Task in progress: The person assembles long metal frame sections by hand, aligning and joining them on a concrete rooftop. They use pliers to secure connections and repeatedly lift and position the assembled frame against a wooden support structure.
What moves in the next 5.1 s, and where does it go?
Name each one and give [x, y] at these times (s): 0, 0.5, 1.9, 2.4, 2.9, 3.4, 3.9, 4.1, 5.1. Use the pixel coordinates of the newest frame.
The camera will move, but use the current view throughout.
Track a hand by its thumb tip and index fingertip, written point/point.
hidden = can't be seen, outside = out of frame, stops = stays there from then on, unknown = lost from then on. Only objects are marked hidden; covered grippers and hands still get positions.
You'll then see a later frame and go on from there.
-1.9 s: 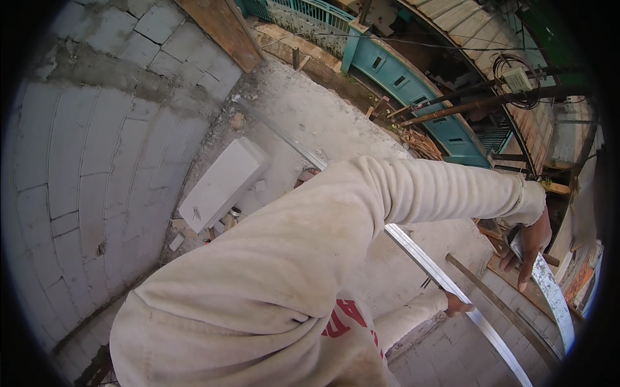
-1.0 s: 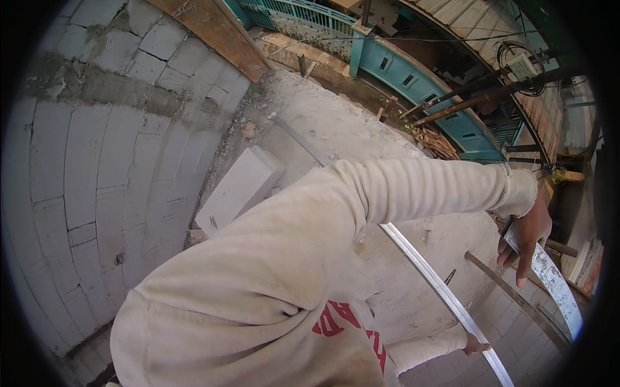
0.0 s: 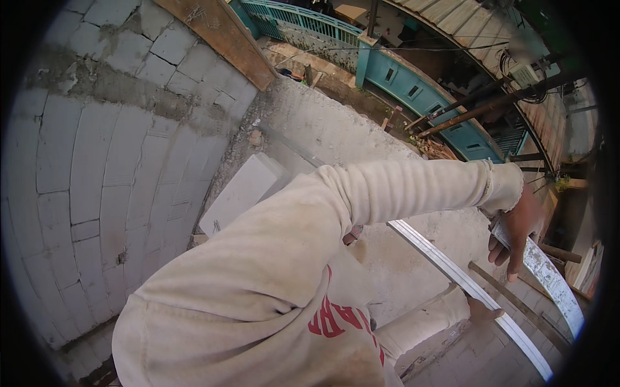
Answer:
silver metal channel: [556, 286] [573, 316] hidden hidden hidden hidden hidden hidden hidden
long silver metal channel: [446, 266] [497, 295] [535, 349] [519, 346] [515, 343] [513, 355] [516, 354] [521, 349] [532, 364]
left hand: [508, 282]/[501, 259] [500, 266]/[500, 247] [504, 263]/[505, 243] [490, 254]/[498, 240] [470, 273]/[483, 256] [486, 244]/[494, 236] [498, 279]/[502, 269] [502, 290]/[504, 272] [513, 368]/[522, 338]
right hand: [503, 316]/[495, 304] [512, 306]/[506, 293] [517, 322]/[511, 301] [509, 315]/[506, 290] [505, 313]/[501, 290] [497, 314]/[494, 295] [502, 316]/[497, 297] [520, 338]/[516, 320] unknown

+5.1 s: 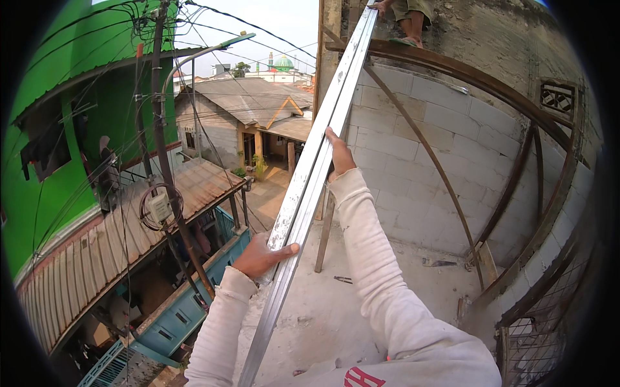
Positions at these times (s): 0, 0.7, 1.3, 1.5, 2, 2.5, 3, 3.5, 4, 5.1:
silver metal channel: [322, 126] [320, 119] [296, 162] [292, 159] [300, 113] [313, 88] [310, 99] [306, 109] [323, 95] [325, 110]
long silver metal channel: [308, 208] [307, 197] [291, 257] [248, 342] [272, 235] [281, 190] [278, 197] [275, 205] [291, 193] [304, 211]
left hand: [301, 249]/[289, 244] [316, 204]/[303, 204] [301, 200]/[292, 200] [302, 200]/[286, 194] [249, 260]/[224, 236] [262, 275]/[253, 265] [254, 283]/[247, 269] [259, 289]/[245, 278] [316, 172]/[281, 140] [314, 145]/[305, 156]
right hand: [331, 129]/[318, 133] [328, 124]/[315, 126] [307, 129]/[301, 139] [296, 128]/[294, 135] [291, 122]/[294, 123] [307, 118]/[304, 121] [326, 103]/[307, 105] [332, 102]/[310, 102] [343, 106]/[315, 106] [344, 117]/[328, 119]

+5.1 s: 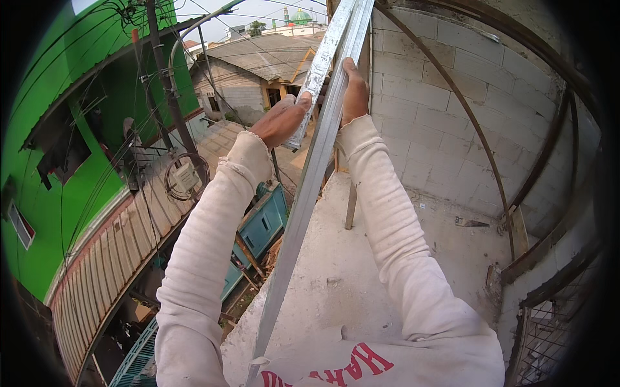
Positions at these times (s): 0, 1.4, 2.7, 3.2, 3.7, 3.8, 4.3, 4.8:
silver metal channel: [325, 56] [304, 65] hidden hidden [359, 70] [358, 75] [353, 88] [346, 104]
long silver metal channel: [312, 179] [317, 179] [355, 138] [349, 135] [346, 171] [349, 176] [343, 188] [340, 176]
left hand: [315, 100]/[309, 113] [275, 111]/[286, 126] [304, 122]/[305, 133] [332, 207]/[332, 215] [350, 198]/[342, 204] [353, 198]/[345, 205] [351, 198]/[344, 206] [342, 192]/[337, 204]
right hand: [352, 61]/[333, 66] [351, 71]/[330, 86] [372, 96]/[358, 112] [372, 100]/[369, 119] [372, 82]/[366, 84] [369, 79]/[365, 80] [354, 89]/[356, 91] [347, 89]/[351, 93]

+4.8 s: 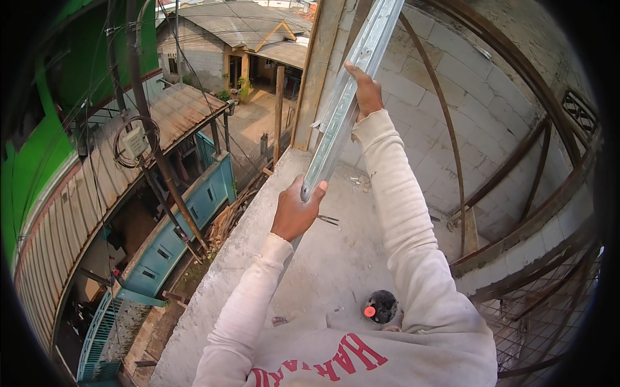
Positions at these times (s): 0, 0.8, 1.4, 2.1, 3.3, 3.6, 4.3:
silver metal channel: [339, 82] [363, 20] [359, 36] [370, 11] hidden hidden hidden
long silver metal channel: [322, 163] [330, 111] [330, 144] [328, 123] [309, 186] [331, 180] [329, 152]
left hand: [327, 182]/[314, 193] [312, 181]/[299, 179] [308, 172]/[299, 162] [348, 116]/[320, 87] [363, 130]/[355, 119] [371, 133]/[362, 122] [343, 137]/[329, 127]
right hand: [347, 67]/[345, 72] [342, 59]/[335, 64] [355, 53]/[349, 58] [348, 47]/[339, 49] [347, 72]/[338, 75] [368, 86]/[361, 85] [355, 357]/[358, 361]

